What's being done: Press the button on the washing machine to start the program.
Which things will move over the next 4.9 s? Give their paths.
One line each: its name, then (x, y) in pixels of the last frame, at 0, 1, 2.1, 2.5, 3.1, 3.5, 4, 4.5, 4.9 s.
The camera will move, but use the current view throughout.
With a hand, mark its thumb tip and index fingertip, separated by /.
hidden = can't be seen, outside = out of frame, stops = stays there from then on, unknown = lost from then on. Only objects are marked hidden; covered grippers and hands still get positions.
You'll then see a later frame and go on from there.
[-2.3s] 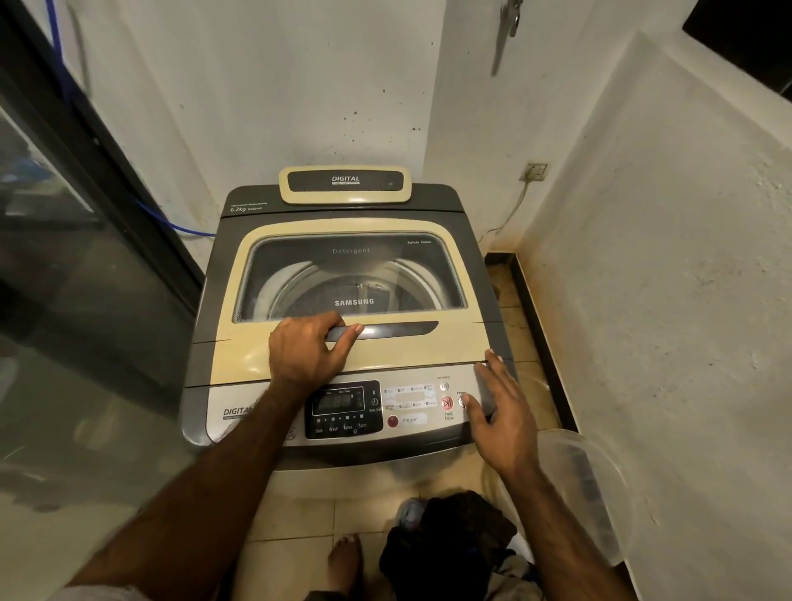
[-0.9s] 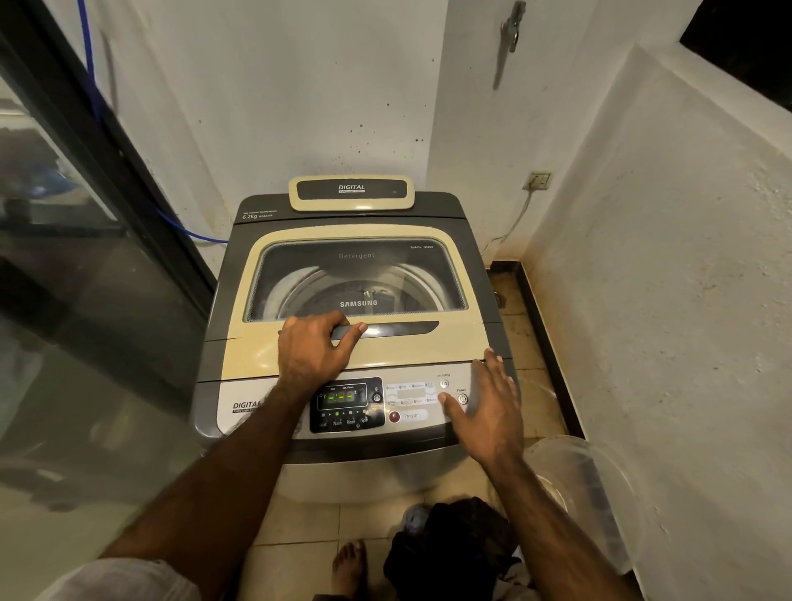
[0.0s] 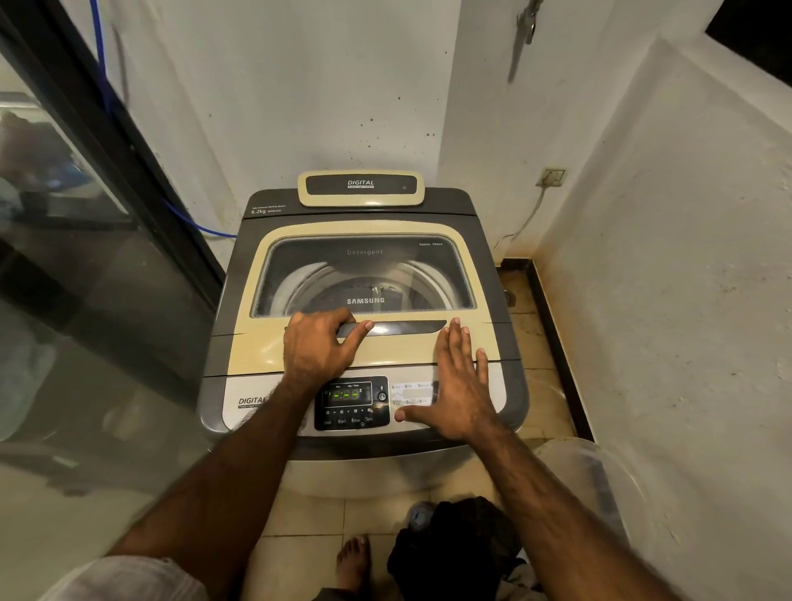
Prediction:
left hand: (368, 318)/(348, 333) (367, 320)/(350, 333) (368, 320)/(351, 333) (368, 320)/(350, 333) (368, 319)/(350, 331) (369, 319)/(351, 331) (369, 318)/(351, 333) (370, 318)/(352, 332) (390, 326)/(384, 327)
right hand: (392, 411)/(446, 325) (392, 410)/(445, 325) (391, 408)/(445, 325) (391, 408)/(447, 324) (398, 405)/(446, 323) (452, 393)/(475, 332) (465, 390)/(476, 333) (465, 390)/(475, 334) (461, 384)/(474, 339)

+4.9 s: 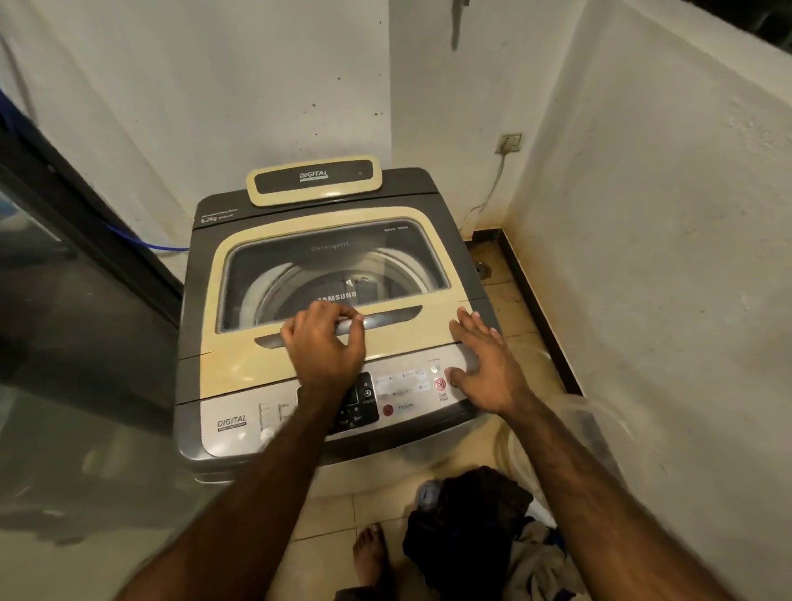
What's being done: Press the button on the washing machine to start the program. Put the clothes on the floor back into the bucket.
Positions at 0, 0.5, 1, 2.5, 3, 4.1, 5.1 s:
beige cloth: (542, 565) (542, 565) (542, 565) (566, 571) (558, 551) (574, 500) (578, 486)
dark blue cloth: hidden (480, 578) (480, 578) (480, 578) (480, 578) (480, 578) (518, 569)
left hand: (365, 321)/(359, 322) (588, 466)/(585, 461) outside (569, 569)/(555, 536) (561, 547)/(540, 527) (555, 483)/(561, 494) (503, 553)/(499, 535)
right hand: (446, 368)/(453, 320) (588, 479)/(585, 461) outside (587, 571)/(582, 562) (582, 554)/(562, 541) (595, 481)/(606, 490) (528, 579)/(530, 576)

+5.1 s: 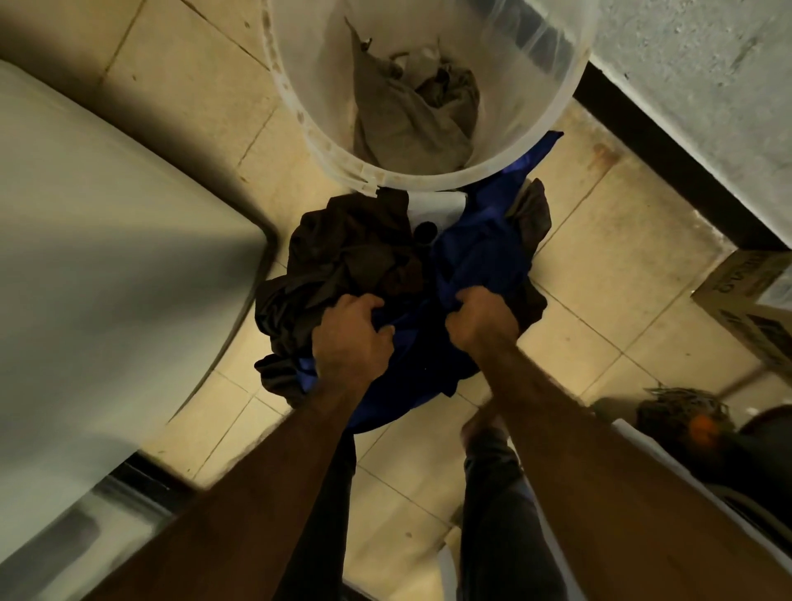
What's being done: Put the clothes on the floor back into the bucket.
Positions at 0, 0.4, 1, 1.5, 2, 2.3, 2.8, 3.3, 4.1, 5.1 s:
dark blue cloth: (431, 316) (445, 309) (452, 332) (465, 345) (471, 361) (461, 343) (490, 296) (471, 253) (447, 227) (447, 191)
left hand: (392, 325)/(377, 300) (435, 352)/(410, 292) (477, 345)/(499, 346) (452, 245)/(447, 244) (469, 307)/(489, 315) (424, 254)/(418, 251) (500, 318)/(507, 278) (483, 160)/(499, 170) (455, 78)/(455, 106) (446, 73)/(461, 123)
right hand: (451, 316)/(456, 303) (476, 290)/(455, 286) (477, 258)/(495, 251) (495, 308)/(468, 294) (506, 250)/(497, 259) (457, 295)/(444, 281) (502, 190)/(483, 193) (461, 259)/(478, 170) (437, 153)/(442, 152) (439, 163)/(447, 152)

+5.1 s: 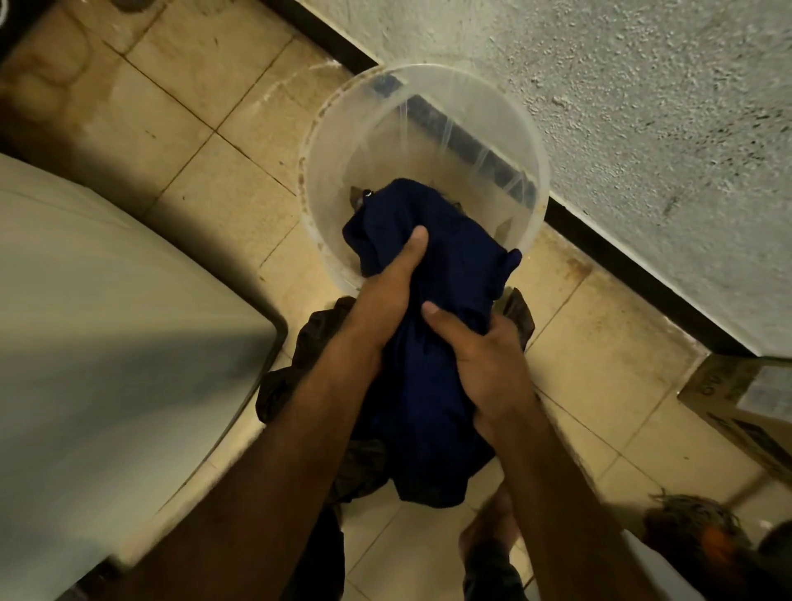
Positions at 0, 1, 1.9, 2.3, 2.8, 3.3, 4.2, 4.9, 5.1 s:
dark blue cloth: (433, 322) (431, 316) (443, 303) (424, 286) (436, 295) (418, 253) (429, 222) (424, 239) (424, 239)
dark brown cloth with white band: (316, 353) (316, 353) (316, 353) (316, 353) (316, 353) (316, 353) (316, 353) (316, 353) (399, 419)
left hand: (433, 236)/(447, 261) (407, 279)/(434, 288) (416, 257)/(456, 278) (450, 348)/(450, 325) (426, 242)/(443, 256) (421, 354)/(447, 380) (411, 295)/(413, 303) (368, 405)/(343, 353) (324, 408)/(317, 383)
right hand: (429, 295)/(436, 283) (424, 275)/(433, 264) (444, 313)/(430, 338) (429, 244)/(416, 257) (425, 363)/(417, 344) (429, 236)/(419, 251) (453, 270)/(453, 286) (449, 387)/(449, 382) (427, 420)/(429, 407)

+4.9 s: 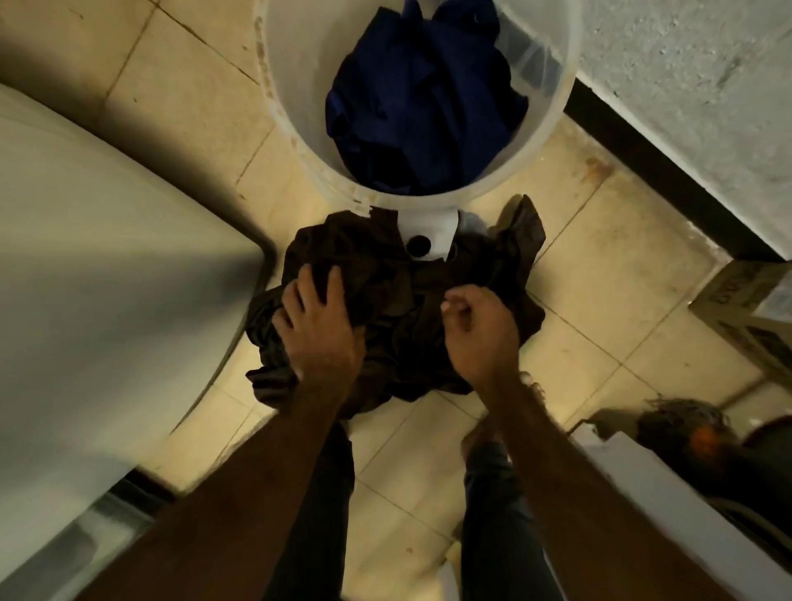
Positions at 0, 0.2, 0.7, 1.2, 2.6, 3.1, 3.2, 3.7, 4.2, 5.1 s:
dark brown cloth with white band: (396, 312) (388, 319) (382, 348) (383, 378) (426, 423) (448, 366) (454, 355) (458, 301) (436, 336) (453, 289)
left hand: (364, 326)/(334, 273) (318, 331)/(309, 306) (454, 434)/(461, 420) (334, 286)/(340, 302) (420, 278)/(433, 304) (440, 234)/(447, 211) (448, 218)/(458, 191) (402, 144)/(443, 152) (424, 138)/(433, 161) (454, 198)/(461, 198)
right hand: (450, 304)/(450, 299) (427, 339)/(429, 326) (377, 337)/(406, 293) (419, 387)/(425, 388) (411, 368)/(397, 338) (491, 238)/(527, 222) (475, 238)/(503, 206) (503, 169)/(489, 140) (444, 159)/(490, 140) (455, 119)/(475, 114)

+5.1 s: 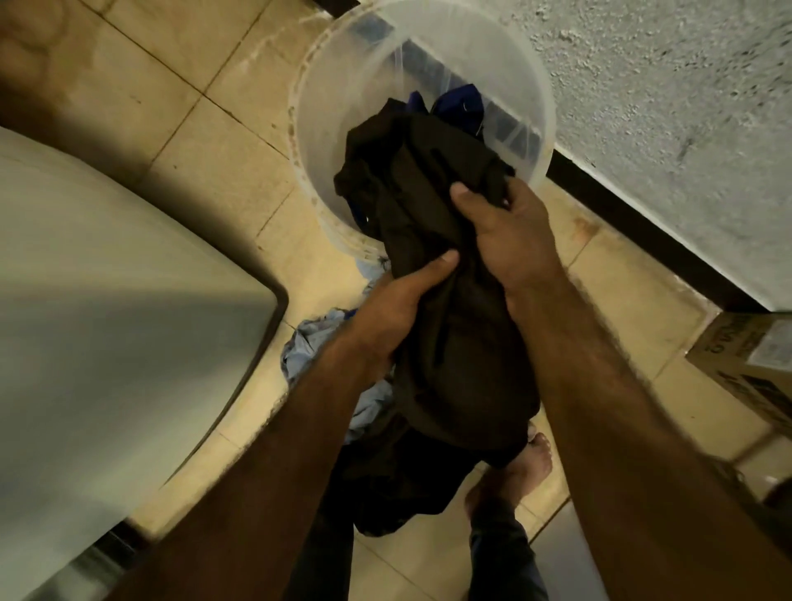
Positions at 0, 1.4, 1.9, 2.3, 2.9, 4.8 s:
dark brown cloth with white band: (452, 316) (433, 293) (441, 280) (443, 269) (438, 264) (432, 233)
left hand: (453, 246)/(459, 247) (434, 230)/(438, 248) (456, 302)/(472, 300) (437, 247)/(427, 257) (446, 254)/(460, 267) (421, 243)/(433, 260)
right hand: (453, 183)/(470, 179) (412, 308)/(422, 288) (432, 217)/(449, 226) (414, 324)/(420, 312) (425, 229)/(438, 239) (423, 291)/(423, 281)

